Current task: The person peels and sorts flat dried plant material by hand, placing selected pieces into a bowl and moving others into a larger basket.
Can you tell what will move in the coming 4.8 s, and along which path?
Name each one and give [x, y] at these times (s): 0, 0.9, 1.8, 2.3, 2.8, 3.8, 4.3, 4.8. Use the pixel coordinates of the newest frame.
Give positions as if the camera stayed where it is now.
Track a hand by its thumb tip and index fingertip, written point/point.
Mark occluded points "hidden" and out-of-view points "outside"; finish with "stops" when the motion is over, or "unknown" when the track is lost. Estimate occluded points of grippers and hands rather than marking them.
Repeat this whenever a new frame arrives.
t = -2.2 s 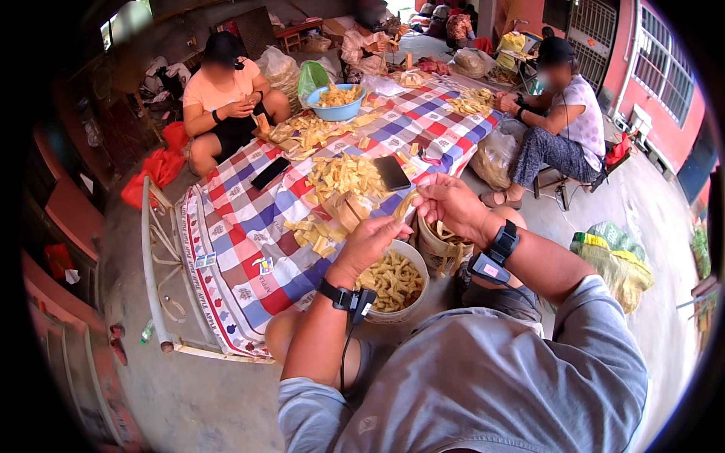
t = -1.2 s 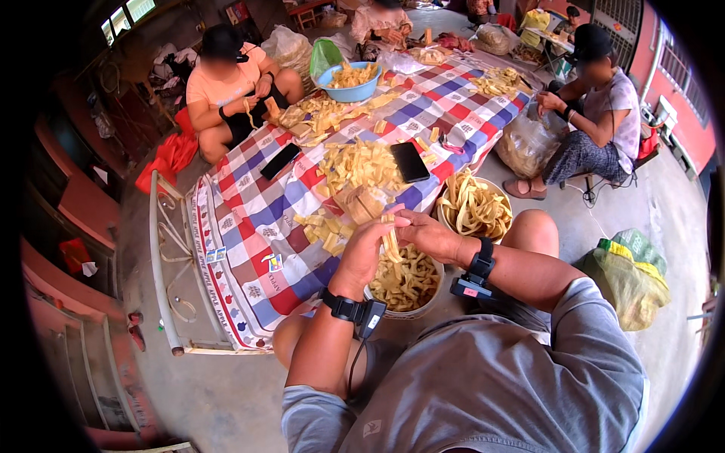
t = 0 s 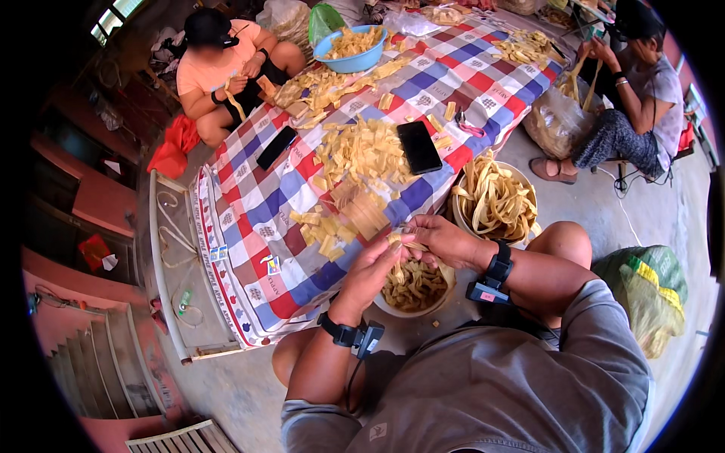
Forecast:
short pale yellow dried strip: [403, 241] [387, 244] [380, 238] [387, 249] [387, 244] [392, 250] [399, 239] [376, 237]
left hand: [400, 247]/[413, 238] [388, 251]/[394, 234] [386, 248]/[389, 239] [394, 251]/[400, 238] [389, 252]/[393, 243] [393, 252]/[383, 223] [401, 255]/[400, 238] [384, 242]/[391, 240]
right hand: [404, 233]/[403, 240] [386, 238]/[380, 244] [393, 243]/[388, 231] [397, 247]/[382, 230] [398, 250]/[380, 224] [398, 240]/[401, 238] [399, 226]/[401, 232] [394, 237]/[394, 233]

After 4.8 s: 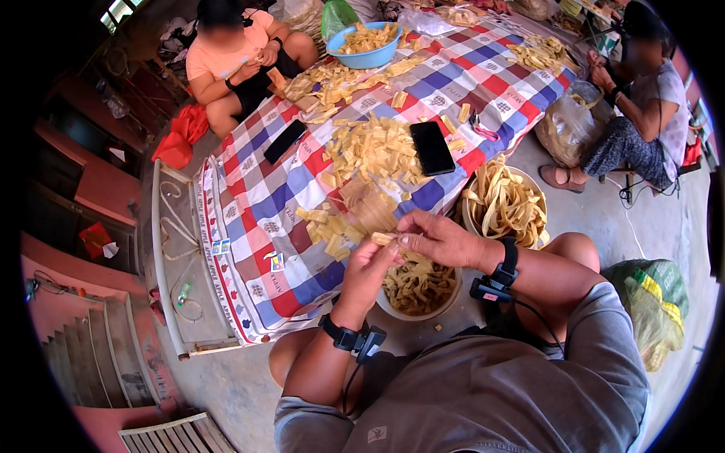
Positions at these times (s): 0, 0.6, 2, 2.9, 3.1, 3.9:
short pale yellow dried strip: [385, 239] [402, 251] [409, 246] [404, 246] [396, 250] [396, 260]
right hand: [404, 240]/[403, 236] [408, 263]/[414, 264] [418, 249]/[424, 255] [416, 255]/[404, 240] [414, 258]/[400, 243] [406, 243]/[401, 246]

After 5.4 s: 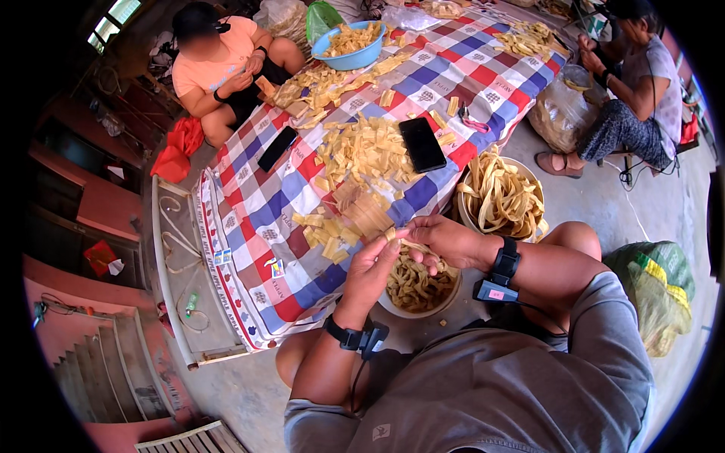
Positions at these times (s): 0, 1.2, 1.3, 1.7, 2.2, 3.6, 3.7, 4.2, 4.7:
short pale yellow dried strip: [401, 239] [398, 232] [398, 233] [396, 235] [401, 241] [405, 242] [406, 244] [414, 225] [403, 236]
left hand: [398, 244]/[404, 233] [400, 243]/[401, 233] [401, 243]/[403, 233] [401, 245]/[403, 231] [406, 250]/[404, 236] [406, 247]/[402, 232] [408, 248]/[403, 230] [404, 252]/[391, 220] [417, 250]/[419, 245]
right hand: [405, 232]/[399, 241] [408, 233]/[415, 223] [408, 234]/[417, 225] [411, 239]/[407, 231] [416, 245]/[402, 220] [410, 233]/[407, 230] [410, 235]/[411, 239] [420, 204]/[421, 210] [409, 236]/[410, 233]

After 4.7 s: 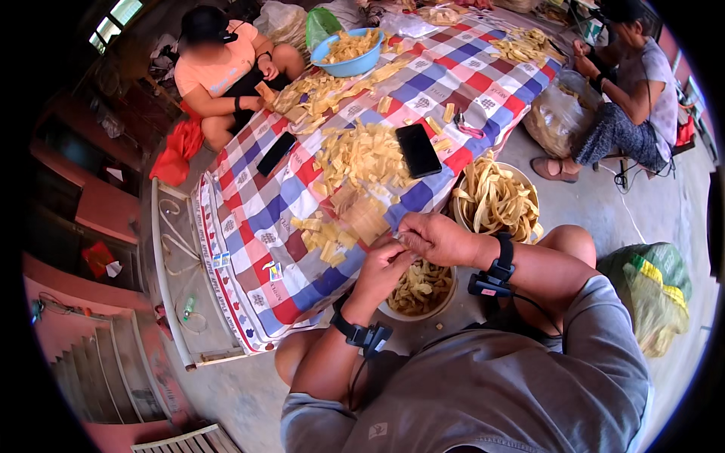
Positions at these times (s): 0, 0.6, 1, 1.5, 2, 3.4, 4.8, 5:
short pale yellow dried strip: [400, 239] [399, 236] [402, 252] [401, 253] [398, 252] [365, 221] [368, 239] [370, 238]
left hand: [413, 253]/[415, 248] [379, 241]/[387, 232] [399, 250]/[405, 240] [396, 247]/[402, 240] [390, 240]/[391, 234] [356, 227]/[355, 224] [373, 240]/[376, 240] [373, 240]/[376, 241]
right hand: [406, 239]/[407, 236] [411, 246]/[416, 247] [410, 270]/[413, 263] [412, 270]/[419, 264] [410, 258]/[420, 254] [378, 217]/[377, 210] [381, 249]/[379, 252] [383, 247]/[385, 254]

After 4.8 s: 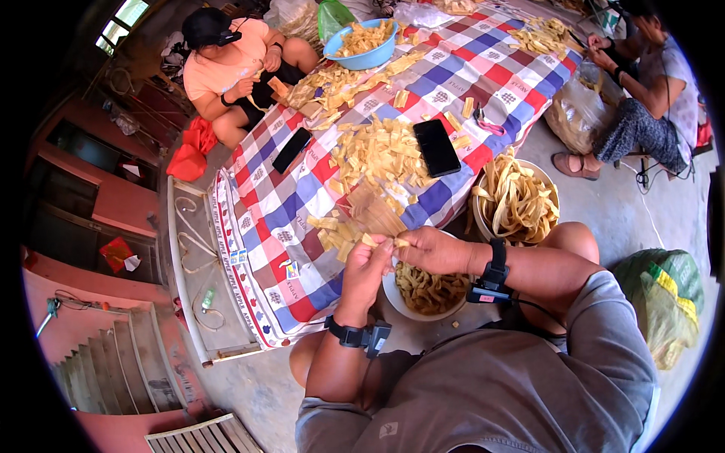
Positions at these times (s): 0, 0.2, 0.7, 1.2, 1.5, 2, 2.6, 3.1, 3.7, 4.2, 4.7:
short pale yellow dried strip: [383, 242] [385, 241] [410, 237] [384, 230] [377, 227] [383, 225] [368, 235] hidden hidden hidden hidden
left hand: [388, 243]/[391, 242] [388, 243]/[391, 244] [419, 259]/[411, 237] [382, 236]/[379, 229] [377, 233]/[374, 226] [377, 229]/[377, 225] [357, 231]/[366, 220] [393, 275]/[389, 256] [312, 353]/[298, 342] [319, 352]/[312, 344] [313, 364]/[308, 357]
right hand: [396, 254]/[394, 256] [398, 250]/[400, 256] [404, 212]/[392, 224] [396, 225]/[394, 224] [391, 219]/[390, 218] [396, 219]/[395, 218] [416, 187]/[408, 174] [444, 209]/[437, 201] [479, 246]/[473, 240] [463, 289]/[460, 287] [425, 299]/[422, 299]

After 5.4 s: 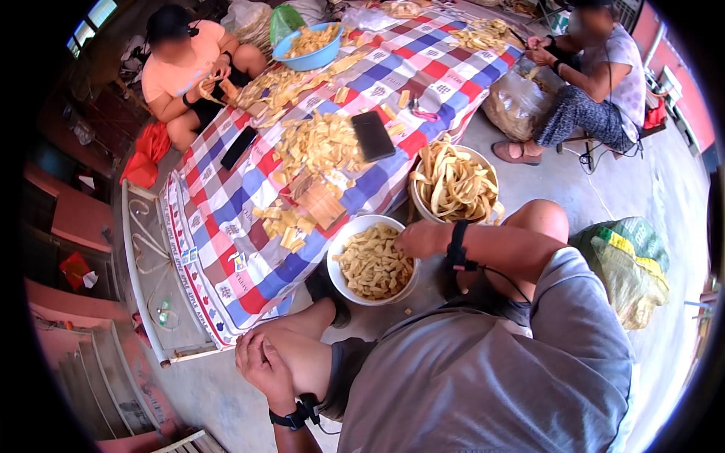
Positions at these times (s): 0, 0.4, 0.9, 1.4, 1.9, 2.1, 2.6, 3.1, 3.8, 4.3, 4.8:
long pale yellow dried strip: hidden hidden hidden hidden [445, 174] [438, 169] [400, 249] [405, 244] [414, 250] [423, 238] [437, 241]
left hand: [265, 344]/[262, 336] [268, 335]/[265, 328] [269, 330]/[265, 322] [265, 336]/[261, 329] [273, 327]/[267, 319] [276, 324]/[270, 317] [371, 295]/[378, 285] [408, 241]/[415, 238] [417, 247]/[419, 247] [416, 221]/[415, 220] [432, 225]/[432, 231]
right hand: [410, 251]/[405, 249] [461, 194]/[461, 190] [452, 196]/[451, 188] [448, 213]/[444, 210] [450, 185]/[452, 184] [455, 180]/[448, 178] [420, 250]/[414, 246] [440, 262]/[431, 253] [442, 215]/[433, 203] [468, 193]/[466, 183] [472, 195]/[461, 190]

